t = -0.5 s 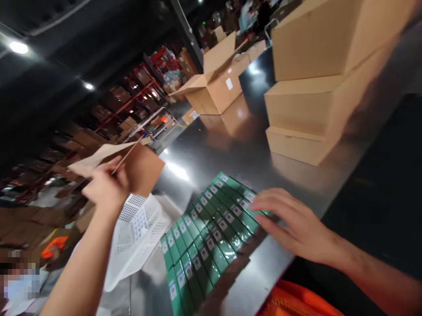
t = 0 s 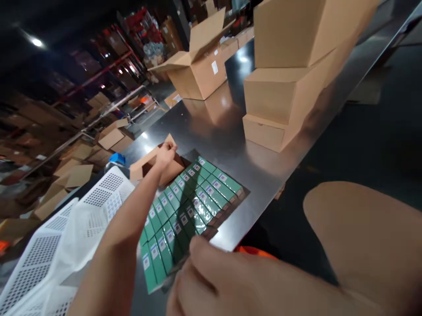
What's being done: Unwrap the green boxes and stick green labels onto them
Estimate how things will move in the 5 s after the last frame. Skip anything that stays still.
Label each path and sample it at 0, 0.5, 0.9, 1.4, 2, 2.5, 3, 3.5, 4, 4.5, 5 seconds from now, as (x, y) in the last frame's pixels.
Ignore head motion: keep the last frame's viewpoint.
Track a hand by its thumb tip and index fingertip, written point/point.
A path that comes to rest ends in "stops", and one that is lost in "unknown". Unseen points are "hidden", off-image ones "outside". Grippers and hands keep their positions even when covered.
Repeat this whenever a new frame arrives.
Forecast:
small brown cardboard carton: (160, 165) (144, 176) (157, 161) (158, 166) (142, 180) stops
bunch of four green boxes: (218, 193) (218, 193) (218, 193) (218, 193) (212, 194) (230, 185) (213, 198) (165, 143) (131, 170) (139, 169) (136, 181)
bunch of four green boxes: (189, 221) (189, 221) (189, 221) (189, 221) (188, 222) (190, 223) (163, 229) stops
bunch of four green boxes: (159, 255) (159, 255) (159, 255) (159, 255) (160, 253) (140, 263) (136, 259) stops
left hand: (176, 148)/(173, 148) (153, 169)/(151, 165) (169, 169)/(171, 165) (167, 171)/(167, 168) (148, 250)/(149, 267) unknown

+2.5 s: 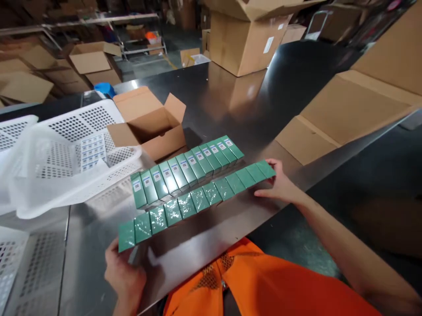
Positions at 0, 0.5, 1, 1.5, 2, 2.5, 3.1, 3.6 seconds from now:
bunch of four green boxes: (251, 176) (235, 184) (220, 100) (139, 112) (150, 116) (141, 129) (159, 121) (153, 125)
bunch of four green boxes: (200, 200) (188, 202) stops
right hand: (254, 191)/(263, 161) (242, 197)/(225, 173) (192, 76)/(202, 68) (115, 98)/(139, 92) (114, 98)/(142, 89) (120, 138)/(151, 125) (159, 137)/(158, 121) (157, 143)/(149, 116)

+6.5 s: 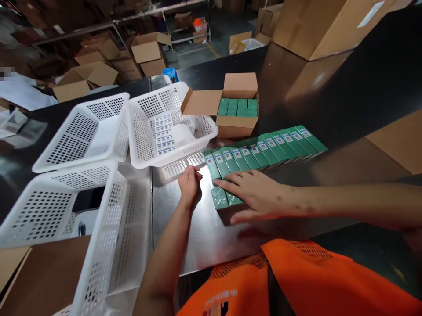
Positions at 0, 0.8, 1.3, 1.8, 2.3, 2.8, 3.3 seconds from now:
small brown cardboard carton: (237, 114) (237, 114) (237, 114) (239, 115) (238, 116) (259, 112) (256, 115)
bunch of four green boxes: (229, 195) (243, 60) (241, 95) (244, 100) (244, 100) hidden hidden
right hand: (228, 221)/(214, 183) (234, 65)/(242, 38) (229, 81)/(233, 71) (264, 62)/(245, 88) (256, 97)/(255, 88) (270, 102)/(264, 84) (274, 109)/(267, 92)

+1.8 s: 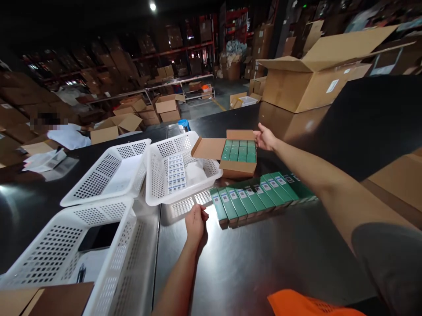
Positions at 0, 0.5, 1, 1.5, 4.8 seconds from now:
small brown cardboard carton: (239, 158) (241, 158) (261, 155) (262, 158) hidden
small brown cardboard carton: (53, 300) (53, 300) hidden hidden (47, 286)
left hand: (197, 203)/(204, 210) (229, 183)/(226, 179) (255, 167)/(256, 159) (240, 168)/(241, 161) (13, 305)/(3, 303)
right hand: (254, 123)/(242, 138) (252, 145)/(250, 138) (264, 149)/(257, 135) (267, 156)/(259, 143) unknown

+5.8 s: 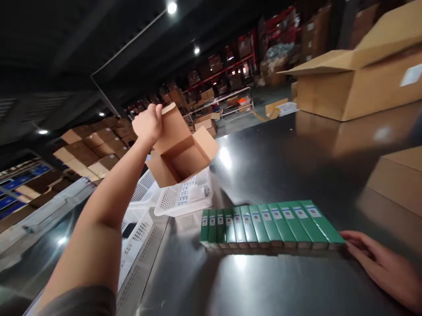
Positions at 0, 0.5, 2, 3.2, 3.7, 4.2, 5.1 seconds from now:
small brown cardboard carton: (183, 156) (243, 177) (227, 187) (229, 187) (232, 192) (243, 200) (248, 197)
bunch of four green boxes: (307, 223) (307, 223) (342, 252) (318, 254) (339, 244) (247, 172) (248, 202)
bunch of four green boxes: (255, 224) (255, 224) (258, 242) (249, 252) stops
bunch of four green boxes: (218, 226) (218, 226) (207, 235) (204, 244) stops
left hand: (159, 105)/(154, 113) (244, 128)/(240, 134) (197, 247)/(199, 238) (205, 205)/(213, 186) (236, 202)/(236, 200) (260, 217)/(262, 214) (172, 233)/(185, 239)
right hand: (343, 240)/(338, 238) (348, 242)/(338, 240) (332, 265)/(352, 252) (313, 278)/(289, 233) (314, 226)/(310, 201) (236, 168)/(242, 151) (247, 208)/(249, 195)

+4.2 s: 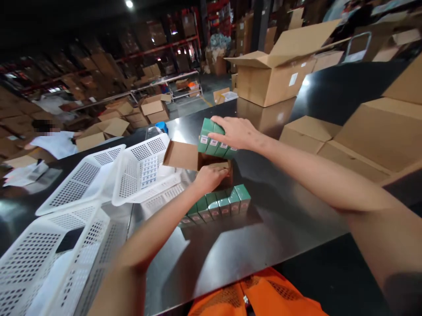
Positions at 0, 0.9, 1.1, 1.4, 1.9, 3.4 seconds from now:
bunch of four green boxes: (217, 140) (216, 167) stops
bunch of four green boxes: (232, 199) (232, 199) (228, 195) (230, 196) (235, 205) (210, 161)
bunch of four green boxes: (196, 210) (196, 210) (196, 210) (196, 210) (196, 210) (193, 199)
left hand: (227, 176)/(227, 174) (147, 214)/(162, 216) (167, 210)/(179, 219) (176, 205)/(185, 213) (183, 211)/(191, 211) (180, 209)/(193, 209)
right hand: (210, 135)/(212, 121) (221, 167)/(220, 159) (233, 208)/(227, 186) (230, 208)/(226, 187) (239, 203)/(230, 184) (192, 209)/(194, 192)

